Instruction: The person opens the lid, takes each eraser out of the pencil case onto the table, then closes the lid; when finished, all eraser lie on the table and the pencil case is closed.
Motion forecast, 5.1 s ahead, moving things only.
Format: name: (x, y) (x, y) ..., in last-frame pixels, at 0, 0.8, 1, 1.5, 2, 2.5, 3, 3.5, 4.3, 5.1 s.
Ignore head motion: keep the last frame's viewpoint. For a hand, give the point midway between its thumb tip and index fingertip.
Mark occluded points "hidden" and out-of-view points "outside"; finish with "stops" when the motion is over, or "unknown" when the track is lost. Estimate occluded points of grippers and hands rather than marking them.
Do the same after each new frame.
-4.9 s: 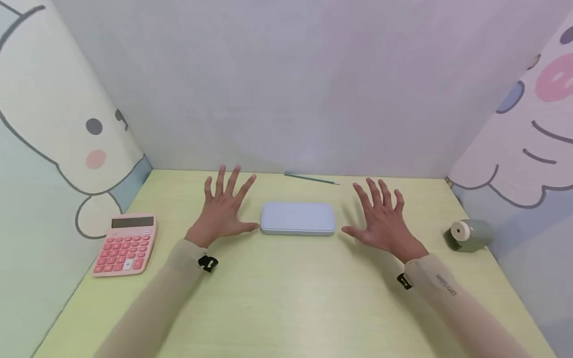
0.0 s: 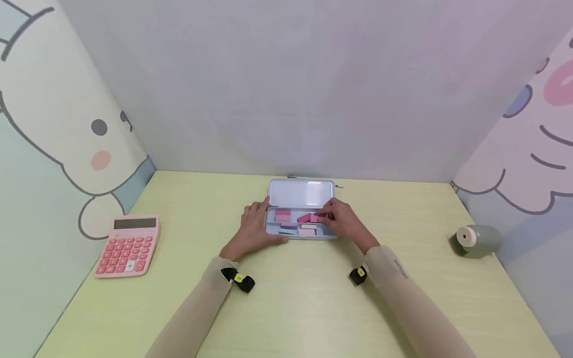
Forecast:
pink eraser: (316, 219) (319, 214) (330, 209) (346, 212) stops
dark pink eraser: (304, 218) (304, 218) (304, 218) (304, 218) (304, 218) (304, 218) (303, 216) (305, 215) (344, 208) (368, 211)
right hand: (318, 221) (323, 213) (332, 210) (349, 211) (345, 208) (320, 211) (308, 217) (309, 217) (352, 210) (377, 214)

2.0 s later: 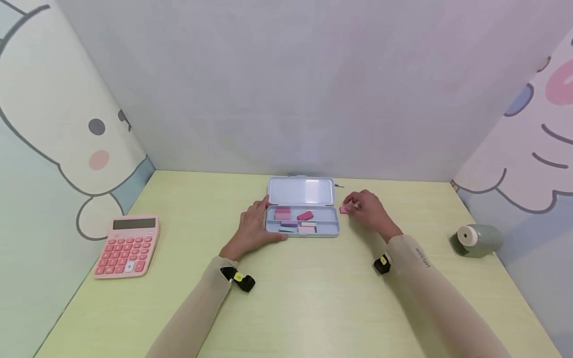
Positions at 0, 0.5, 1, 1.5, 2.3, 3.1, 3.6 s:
dark pink eraser: (305, 216) (305, 216) (303, 216) (305, 215) (345, 208) (368, 211) hidden
right hand: (345, 208) (320, 211) (309, 217) (310, 217) (352, 209) (378, 214) (363, 209)

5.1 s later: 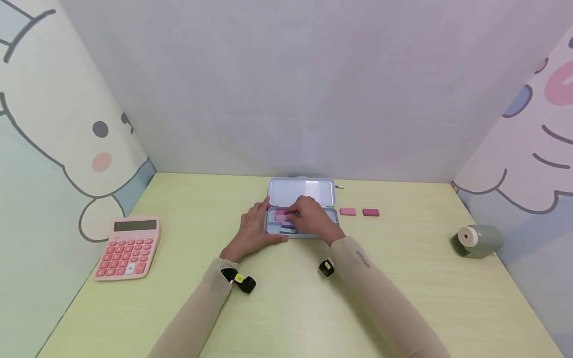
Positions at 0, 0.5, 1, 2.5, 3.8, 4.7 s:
light pink eraser: (281, 218) (282, 217) (285, 217) (348, 223) stops
right hand: (285, 218) (285, 218) (290, 219) (357, 221) (348, 219) (298, 225)

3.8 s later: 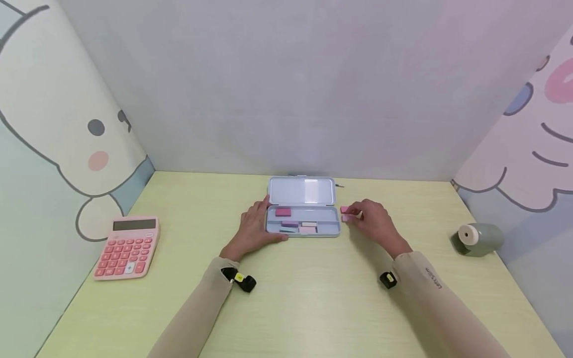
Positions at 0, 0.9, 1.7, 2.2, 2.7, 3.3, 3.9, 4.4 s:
purple eraser: (290, 224) (290, 224) (294, 221) (317, 217) (349, 216) (371, 219) stops
right hand: (348, 218) (298, 224) (300, 221) (324, 216) (356, 212) (381, 216) (377, 221) (368, 218)

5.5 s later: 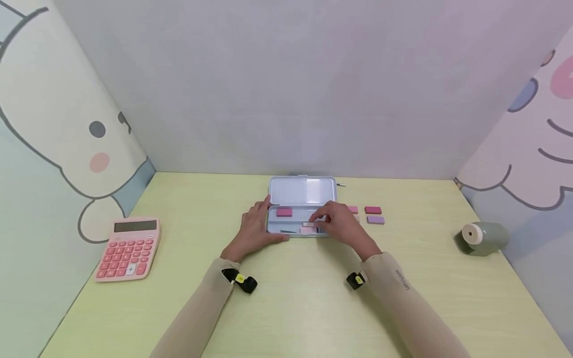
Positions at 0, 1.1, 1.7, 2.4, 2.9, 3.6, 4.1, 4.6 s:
pale pink eraser: (308, 231) (306, 227) (309, 224) (341, 219) (350, 231) (350, 230) hidden hidden
right hand: (314, 226) (307, 227) (308, 226) (341, 223) (351, 231) (354, 233) (345, 226) (323, 228)

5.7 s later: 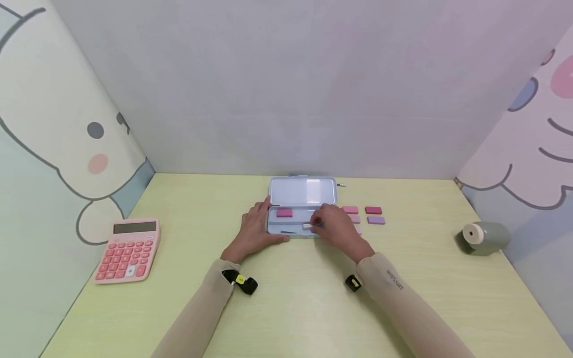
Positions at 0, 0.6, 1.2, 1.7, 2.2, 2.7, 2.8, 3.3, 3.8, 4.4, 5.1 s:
white eraser: (309, 226) (319, 220) (348, 222) (370, 230) (374, 231) stops
right hand: (313, 230) (326, 223) (355, 225) (377, 232) (383, 233) (381, 232) (381, 232) (364, 226) (320, 227) (297, 229) (292, 231)

